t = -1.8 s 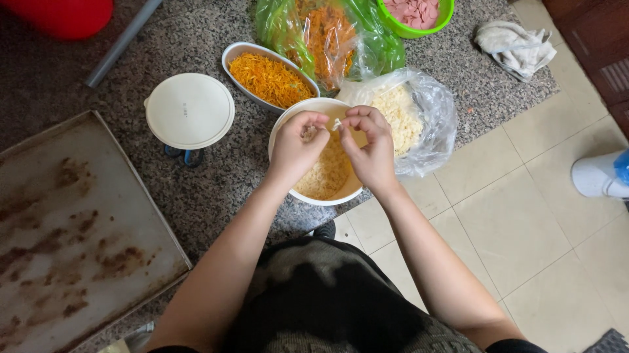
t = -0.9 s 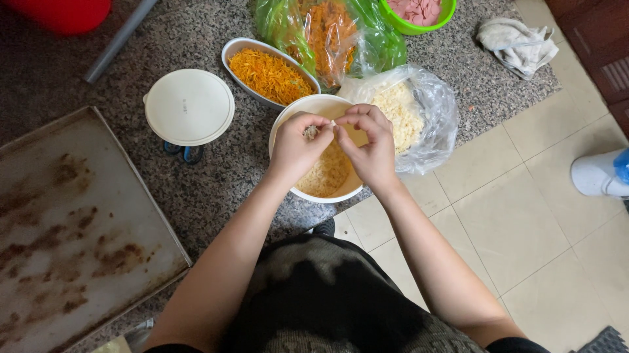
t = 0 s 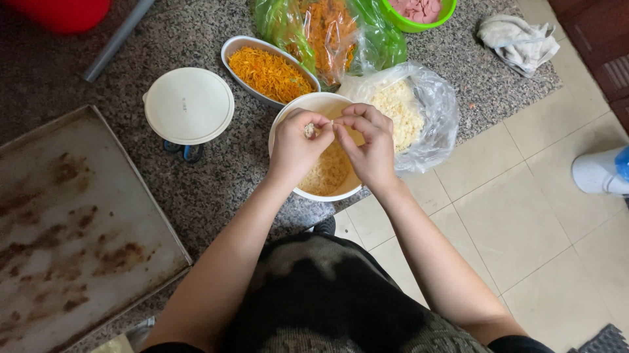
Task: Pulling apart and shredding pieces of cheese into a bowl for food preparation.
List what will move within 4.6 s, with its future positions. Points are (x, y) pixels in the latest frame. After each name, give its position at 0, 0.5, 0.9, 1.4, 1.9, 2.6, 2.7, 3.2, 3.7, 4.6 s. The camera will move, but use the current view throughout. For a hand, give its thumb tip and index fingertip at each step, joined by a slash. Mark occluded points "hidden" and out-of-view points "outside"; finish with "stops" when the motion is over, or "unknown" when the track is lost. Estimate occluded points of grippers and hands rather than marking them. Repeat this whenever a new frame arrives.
left hand: (330, 127)/(327, 124) (329, 128)/(327, 125) (328, 123)/(328, 120) (327, 125)/(326, 122) (321, 120)/(320, 117) (332, 123)/(331, 122) (330, 122)/(331, 120) (329, 118)/(333, 117) (332, 127)/(329, 125) (329, 123)/(324, 111)
right hand: (335, 124)/(335, 125) (335, 125)/(338, 127) (341, 121)/(342, 121) (342, 122)/(342, 124) (358, 116)/(357, 116) (340, 123)/(340, 125) (336, 125)/(338, 124) (339, 124)/(340, 125) (336, 123)/(338, 124) (353, 123)/(349, 109)

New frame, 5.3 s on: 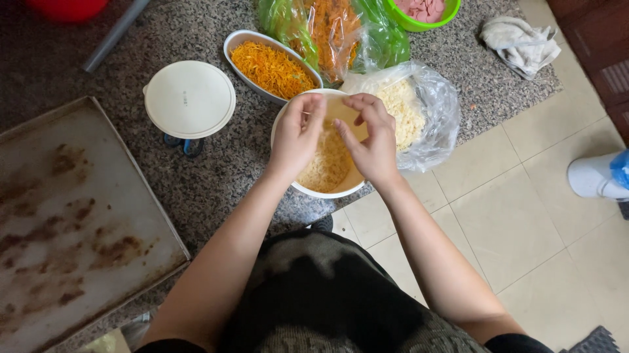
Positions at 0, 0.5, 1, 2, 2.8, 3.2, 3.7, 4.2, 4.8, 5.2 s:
clump of white cheese: (306, 122) (326, 130) (327, 120) (333, 118) stops
left hand: (324, 103)/(322, 101) (324, 114)/(329, 95) (326, 124)/(325, 101) (329, 122)/(333, 110) (332, 122)/(335, 108) (331, 124)/(336, 109) (330, 121)/(332, 108) stops
right hand: (336, 120)/(343, 108) (333, 128)/(337, 128) (352, 117)/(350, 118) (353, 117)/(350, 118) (348, 120)/(347, 121) (343, 121)/(342, 122) (347, 118)/(347, 118) (350, 117)/(347, 118) (338, 124)/(339, 119) (337, 125)/(338, 118)

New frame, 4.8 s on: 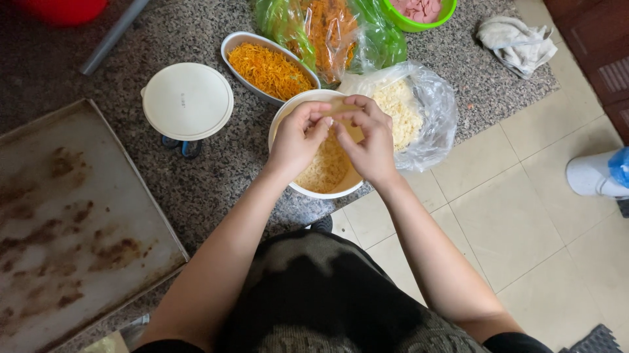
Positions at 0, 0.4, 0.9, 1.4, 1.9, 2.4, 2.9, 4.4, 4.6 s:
clump of white cheese: (331, 119) (331, 119) (319, 128) (320, 137) (330, 122) (329, 122) (329, 119) (324, 123) (323, 124)
left hand: (327, 120)/(329, 107) (327, 120)/(329, 107) (315, 101)/(325, 101) (321, 108)/(329, 94) (328, 127)/(326, 103) (325, 121)/(324, 103) (325, 118)/(323, 103) (333, 124)/(331, 120) (333, 124)/(330, 120)
right hand: (336, 125)/(337, 120) (334, 126)/(336, 119) (339, 121)/(338, 115) (326, 136)/(326, 130) (339, 121)/(339, 121) (344, 119)/(344, 111) (353, 116)/(352, 113) (338, 123)/(339, 123) (337, 123)/(338, 123)

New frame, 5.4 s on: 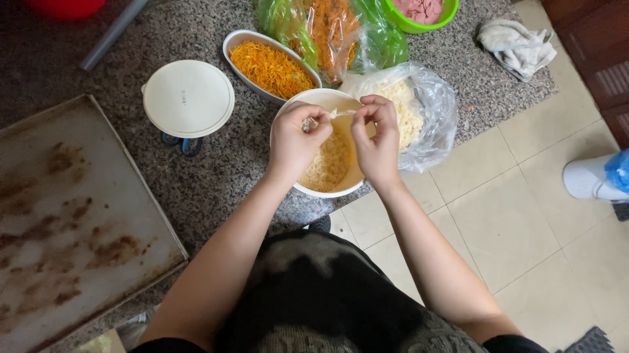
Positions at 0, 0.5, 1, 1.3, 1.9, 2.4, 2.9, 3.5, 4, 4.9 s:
clump of white cheese: (326, 118) (326, 124) (326, 122) (326, 124) (316, 126) (326, 124) (327, 123) (327, 125) (333, 118) (331, 124)
right hand: (359, 114)/(359, 116) (339, 126)/(341, 125) (341, 123)/(344, 120) (341, 125)/(342, 122) (350, 122)/(351, 122) (339, 126)/(340, 124) (342, 125)/(342, 123) (340, 124)/(341, 124) (365, 114)/(363, 115) (346, 124)/(348, 123)

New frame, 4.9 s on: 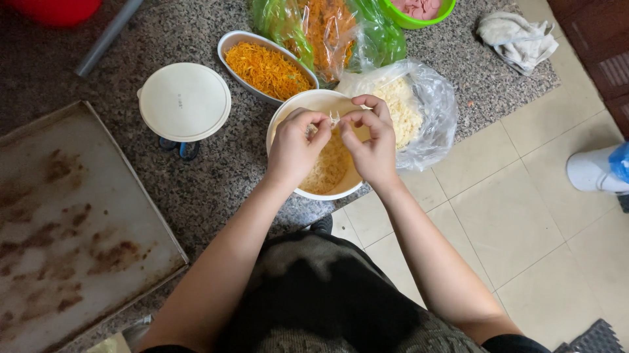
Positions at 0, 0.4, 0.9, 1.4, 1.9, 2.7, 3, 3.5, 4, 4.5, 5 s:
clump of white cheese: (326, 124) (321, 121) (303, 123) (324, 125) (322, 125) (334, 122) (333, 125) (330, 121) (333, 123) (328, 125) (322, 128)
left hand: (327, 123)/(326, 120) (317, 116)/(320, 118) (319, 115)/(320, 110) (317, 127)/(322, 94) (321, 130)/(321, 94) (333, 124)/(332, 118) (331, 128)/(330, 126) (328, 124)/(327, 121) (330, 126)/(329, 123) (321, 125)/(331, 117) (314, 121)/(322, 95)
right hand: (341, 123)/(343, 122) (357, 115)/(354, 117) (351, 115)/(341, 120) (330, 130)/(333, 119) (347, 119)/(346, 120) (341, 123)/(340, 124) (336, 125)/(336, 126) (360, 112)/(352, 117) (338, 125)/(339, 124) (340, 120)/(340, 109) (326, 135)/(329, 123)

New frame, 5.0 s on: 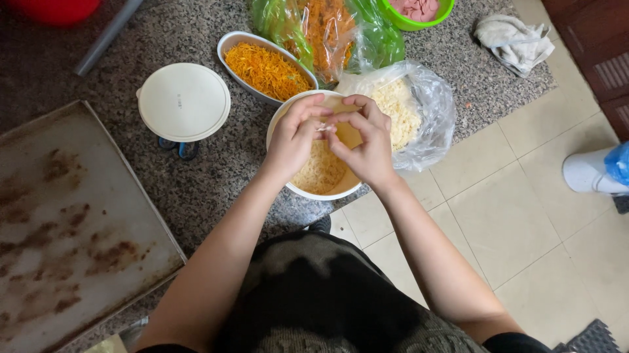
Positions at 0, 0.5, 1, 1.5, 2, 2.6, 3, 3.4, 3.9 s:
clump of white cheese: (323, 127) (333, 121) (334, 119) (333, 121) (340, 111) hidden hidden hidden hidden
left hand: (315, 120)/(324, 94) (329, 124)/(329, 117) (329, 122)/(330, 121) (329, 125)/(328, 122) (316, 114)/(316, 114) (324, 115)/(328, 120) (319, 128)/(323, 106) (323, 130)/(330, 121) (344, 120)/(353, 104)
right hand: (327, 134)/(331, 122) (341, 117)/(340, 117) (346, 117)/(344, 116) (341, 121)/(340, 123) (370, 111)/(365, 111) (343, 118)/(347, 114) (340, 116)/(342, 128) (341, 115)/(345, 100) (423, 135)/(425, 128)

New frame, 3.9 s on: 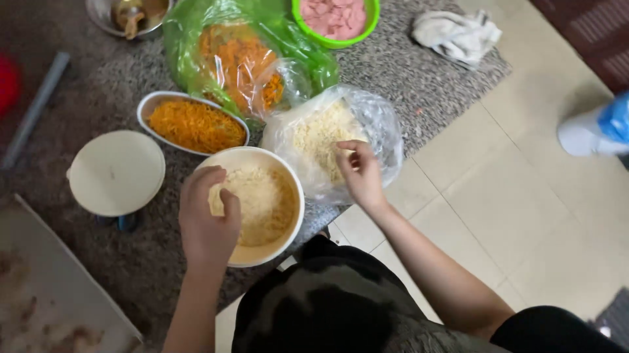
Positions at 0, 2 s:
left hand: (222, 190)/(223, 172) (195, 229)/(206, 198)
right hand: (338, 155)/(338, 146) (215, 239)/(210, 227)

